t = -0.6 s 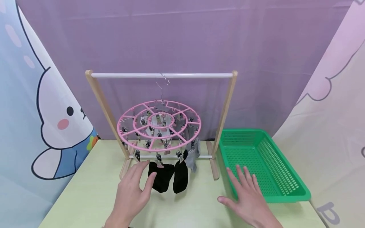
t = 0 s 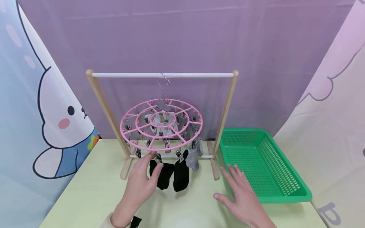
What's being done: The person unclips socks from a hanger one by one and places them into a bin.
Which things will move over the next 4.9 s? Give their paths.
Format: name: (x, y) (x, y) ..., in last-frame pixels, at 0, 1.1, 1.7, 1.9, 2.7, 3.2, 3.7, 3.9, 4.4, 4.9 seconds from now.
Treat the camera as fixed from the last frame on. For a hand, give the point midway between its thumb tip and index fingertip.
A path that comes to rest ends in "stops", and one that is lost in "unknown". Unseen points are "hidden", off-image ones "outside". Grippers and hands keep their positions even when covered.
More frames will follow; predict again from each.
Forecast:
black sock: (164, 175) (170, 183) (173, 184) (174, 186) (177, 185) (185, 190) (202, 183) (210, 176) (226, 165) (244, 158)
left hand: (158, 159) (168, 158) (173, 159) (174, 159) (175, 161) (171, 159) (168, 158) (166, 157) (162, 155) (157, 155)
right hand: (217, 181) (195, 175) (181, 169) (179, 171) (180, 173) (186, 178) (205, 171) (213, 164) (233, 152) (253, 147)

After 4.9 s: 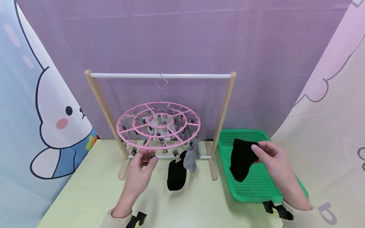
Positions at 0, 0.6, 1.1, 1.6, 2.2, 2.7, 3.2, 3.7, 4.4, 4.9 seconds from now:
black sock: (242, 158) (257, 162) (256, 173) (250, 177) (243, 181) stops
black sock: (177, 175) (177, 175) (177, 175) (177, 175) (177, 175) (177, 175) (177, 175) (162, 181) (160, 189) (162, 190)
left hand: (155, 155) (149, 154) (145, 153) (141, 152) (139, 150) (136, 151) (150, 159) (159, 156) (160, 156) (162, 158)
right hand: (250, 148) (265, 152) (263, 161) (257, 167) (235, 158) (209, 160) (200, 161) (189, 165) (174, 167) (169, 168)

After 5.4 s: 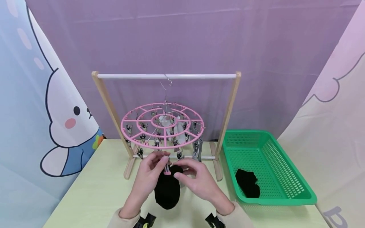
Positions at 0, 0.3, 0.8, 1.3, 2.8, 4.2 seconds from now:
black sock: (168, 190) (168, 187) (166, 190) (165, 192) (203, 180) (257, 159)
left hand: (167, 157) (168, 157) (169, 159) (169, 161) (151, 154) (144, 151)
right hand: (172, 170) (173, 170) (172, 173) (172, 176) (207, 169) (266, 148)

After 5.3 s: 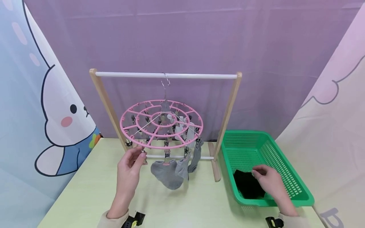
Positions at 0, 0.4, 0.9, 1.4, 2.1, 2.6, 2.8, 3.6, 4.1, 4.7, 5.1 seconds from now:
black sock: (252, 184) (262, 191) stops
light gray sock: (167, 175) (167, 175) (167, 175) (167, 175) (167, 175) (165, 178) (163, 181) (170, 183) (170, 186) (173, 192) (172, 191)
left hand: (143, 151) (142, 151) (142, 151) (142, 151) (142, 151) (141, 152) (141, 151) (143, 153) (147, 159) (169, 156) (170, 158)
right hand: (252, 170) (236, 164) (213, 163) (190, 165) (171, 163) (168, 166) (167, 168) (166, 174) (170, 178) (171, 181) (172, 181)

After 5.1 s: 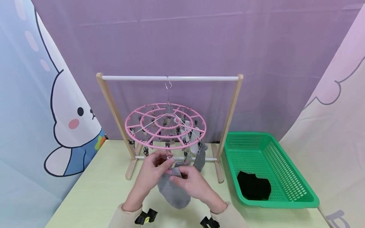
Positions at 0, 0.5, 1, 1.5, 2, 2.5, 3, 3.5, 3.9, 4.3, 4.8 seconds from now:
light gray sock: (173, 189) (174, 189) (179, 189) (192, 185) (213, 174) (237, 163) (259, 162) (258, 174) (252, 179) (256, 181) (256, 181)
left hand: (172, 158) (171, 163) (168, 159) (164, 157) (156, 153) (152, 150) stops
right hand: (174, 181) (172, 182) (182, 186) (197, 183) (214, 172) (239, 159) (261, 157) (258, 170) (251, 170) (232, 157) (200, 160)

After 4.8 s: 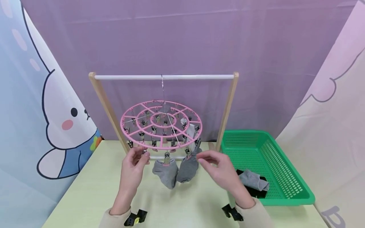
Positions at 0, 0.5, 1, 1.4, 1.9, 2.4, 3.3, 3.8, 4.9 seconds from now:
light gray sock: (166, 173) (166, 173) (165, 175) (165, 179) (167, 184) (167, 186) (166, 190) (166, 191) (199, 185)
left hand: (146, 151) (146, 151) (145, 151) (145, 151) (139, 150) (144, 155) (166, 160) (162, 159) (153, 155)
right hand: (197, 159) (176, 163) (170, 165) (167, 171) (166, 176) (166, 178) (166, 178) (165, 180) (199, 178)

